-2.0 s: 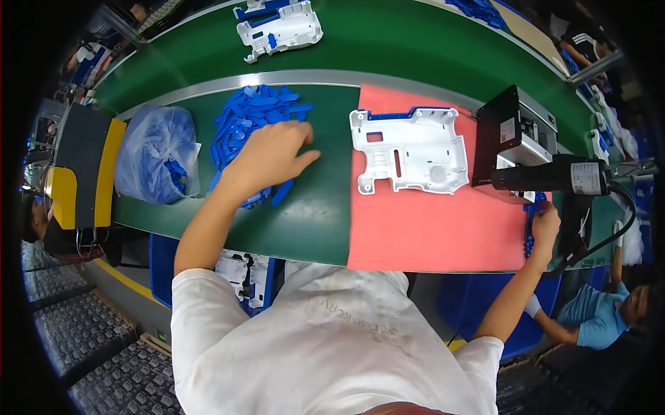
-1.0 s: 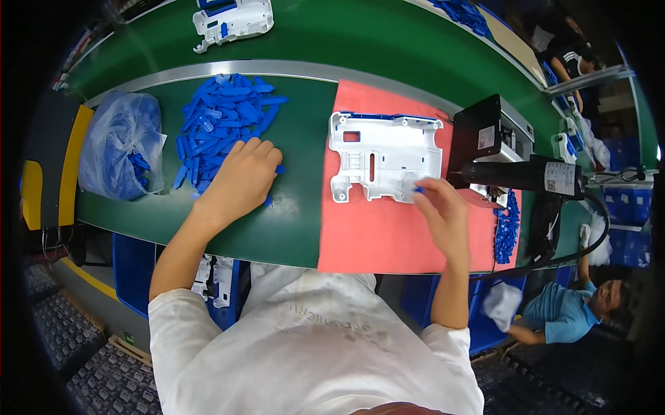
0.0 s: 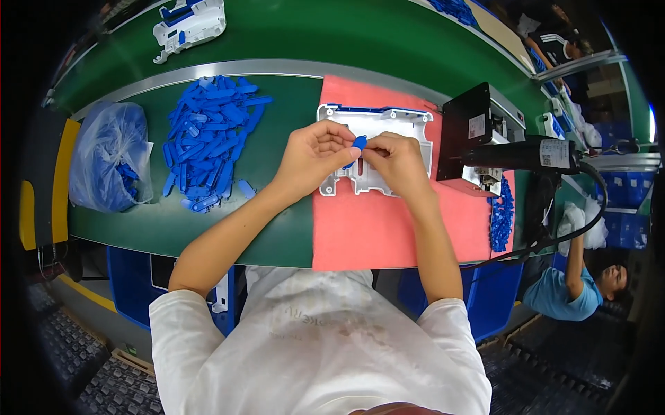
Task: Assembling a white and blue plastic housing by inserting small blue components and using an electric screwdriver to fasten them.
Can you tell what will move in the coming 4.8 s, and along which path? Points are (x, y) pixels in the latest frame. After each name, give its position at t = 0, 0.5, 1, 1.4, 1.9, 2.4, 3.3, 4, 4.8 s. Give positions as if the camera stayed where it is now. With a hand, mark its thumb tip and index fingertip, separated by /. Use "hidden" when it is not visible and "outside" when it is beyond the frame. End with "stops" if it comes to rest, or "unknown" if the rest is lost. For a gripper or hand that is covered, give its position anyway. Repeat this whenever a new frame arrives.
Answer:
black electric screwdriver: (523, 156) (523, 156) (523, 156) (523, 156) (544, 206) (552, 192) (443, 123) (438, 116) (562, 209)
flat blue plastic strip: (357, 145) (353, 155) (361, 162) (367, 164) stops
left hand: (355, 153)/(351, 139) (348, 160)/(346, 149) (340, 205)/(360, 172) (337, 195)/(355, 172) (334, 190)/(354, 172) (338, 190)/(358, 174) unknown
right hand: (359, 154)/(363, 148) (364, 144)/(359, 135) (365, 154)/(361, 143) (423, 162)/(433, 150) (545, 192)/(577, 178) (538, 165)/(562, 165) (410, 105)/(460, 83) (396, 106)/(437, 81) (560, 181)/(586, 190)

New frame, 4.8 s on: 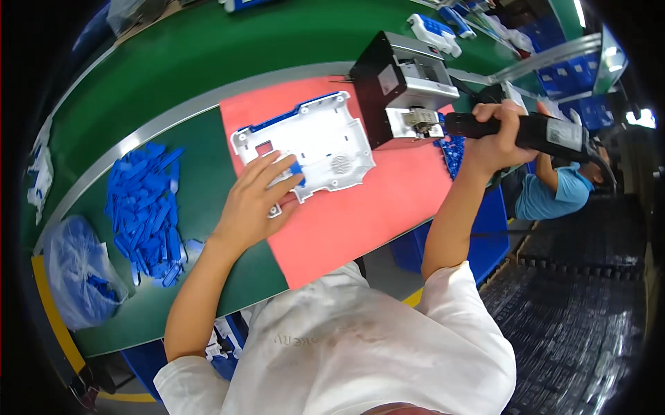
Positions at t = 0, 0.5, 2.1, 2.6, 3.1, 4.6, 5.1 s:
black electric screwdriver: (516, 131) (501, 136) (383, 139) (503, 128) (524, 141) (525, 96) (513, 132)
right hand: (503, 101)/(536, 99) (482, 113)/(510, 98) (348, 128)/(389, 90) (488, 102)/(518, 96) (517, 114)/(541, 110) (520, 73)/(546, 80) (495, 106)/(522, 98)

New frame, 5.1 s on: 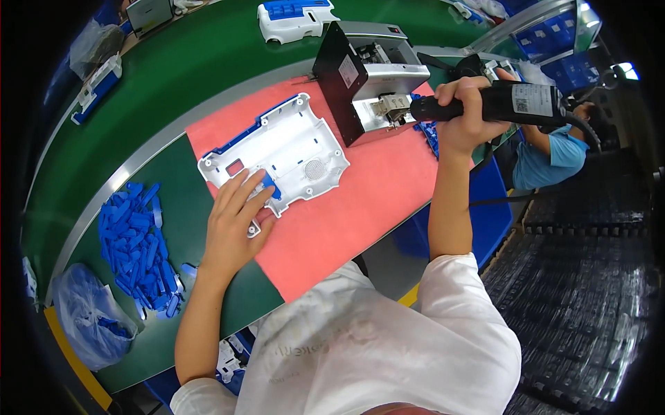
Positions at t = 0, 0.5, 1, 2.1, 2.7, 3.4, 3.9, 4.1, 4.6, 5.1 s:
white and blue plastic housing: (274, 159) (274, 159) (274, 159) (274, 159) (274, 159) (274, 159) (274, 159) (274, 159) (274, 159) (245, 88)
black electric screwdriver: (488, 104) (459, 120) (334, 133) (330, 126) (475, 89) (367, 131) (341, 146) (342, 170) (346, 185) (471, 175)
left hand: (266, 218)/(269, 193) (266, 219)/(271, 192) (274, 217)/(275, 194) (274, 217)/(275, 192) (270, 219)/(270, 192) (278, 219)/(276, 183) (279, 218)/(281, 195) (280, 218)/(281, 196) (279, 217)/(277, 200) (201, 67)/(213, 83)
right hand: (464, 78)/(494, 64) (432, 100)/(467, 59) (260, 144)/(287, 78) (263, 146)/(288, 87) (447, 69)/(472, 55) (293, 144)/(326, 75) (275, 163)/(296, 103) (283, 176)/(301, 121) (286, 188)/(299, 154) (442, 180)/(466, 125)

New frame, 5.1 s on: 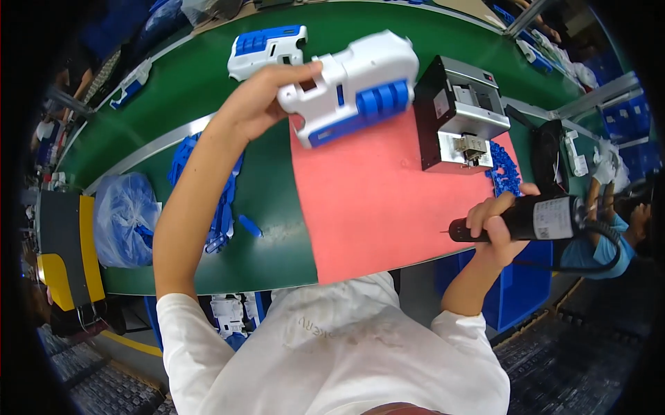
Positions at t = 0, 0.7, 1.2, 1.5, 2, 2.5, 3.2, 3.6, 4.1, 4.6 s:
white and blue plastic housing: (350, 89) (384, 51) stops
white and blue plastic housing: (267, 52) (237, 60) (203, 41) (274, 119) (319, 155) (312, 152) (357, 165) stops
black electric screwdriver: (516, 221) (498, 190) (485, 117) stops
flat blue plastic strip: hidden hidden hidden hidden hidden hidden hidden (248, 233) (249, 228) (323, 160)
small blue plastic button: hidden hidden hidden hidden hidden hidden (421, 214) (400, 204) (372, 193) (344, 181)
left hand: (319, 59)/(324, 75) (272, 49)/(254, 24) (196, 33)/(190, 15) (226, 135)/(235, 123) (280, 172)/(287, 148) (269, 168)/(272, 151) (323, 174)/(309, 151) (242, 169)/(239, 156) (237, 231)/(242, 218) (328, 180)/(319, 170)
right hand: (492, 221)/(526, 179) (474, 214)/(488, 191) (482, 176)/(481, 168) (486, 175)/(481, 166) (463, 148)/(458, 138) (459, 159)/(457, 154) (429, 222)/(425, 215) (343, 166)/(340, 160) (343, 170)/(341, 166) (329, 161)/(321, 144)

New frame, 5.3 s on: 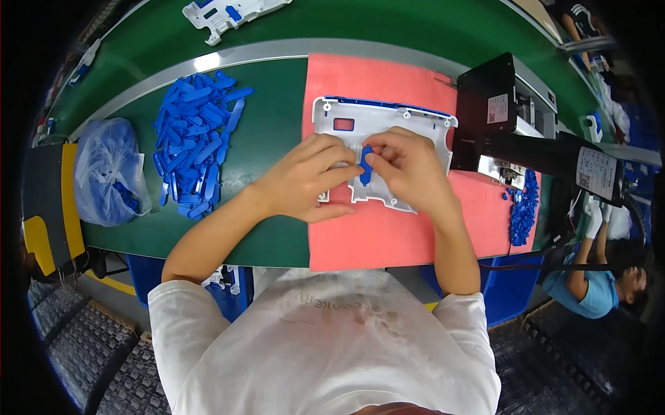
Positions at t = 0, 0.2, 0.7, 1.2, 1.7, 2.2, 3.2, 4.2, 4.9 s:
black electric screwdriver: (551, 161) (551, 161) (551, 161) (593, 250) (577, 208) (487, 144) (469, 120) (576, 215) (491, 161)
flat blue plastic strip: (366, 165) (367, 162) (377, 156) stops
left hand: (346, 206)/(361, 171) (345, 207)/(362, 171) (346, 196)/(368, 172) (350, 186)/(368, 166) (353, 183)/(369, 163) (366, 187)/(378, 165) (367, 190)/(378, 169) (353, 183)/(374, 162) (365, 189)/(388, 152)
right hand: (374, 156)/(369, 144) (372, 159)/(370, 150) (516, 235)/(564, 261) (595, 216)/(616, 222) (551, 171)/(582, 167) (432, 105)/(503, 86) (404, 96)/(451, 76) (559, 181)/(589, 178) (430, 123)/(494, 96)

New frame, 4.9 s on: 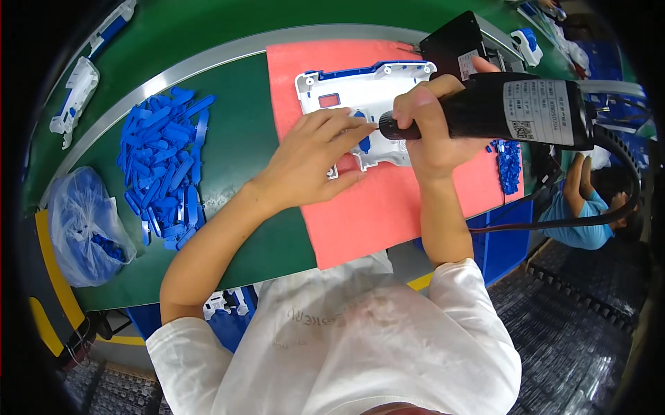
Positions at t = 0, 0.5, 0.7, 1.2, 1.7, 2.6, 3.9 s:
black electric screwdriver: (486, 113) (475, 131) (474, 129) (577, 162) (573, 175) (466, 112) (571, 146)
right hand: (417, 87)/(473, 52) (395, 104)/(439, 76) (396, 104)/(441, 78) (569, 129)/(592, 134) (556, 136)/(589, 138) (399, 91)/(451, 54) (556, 116)/(581, 118)

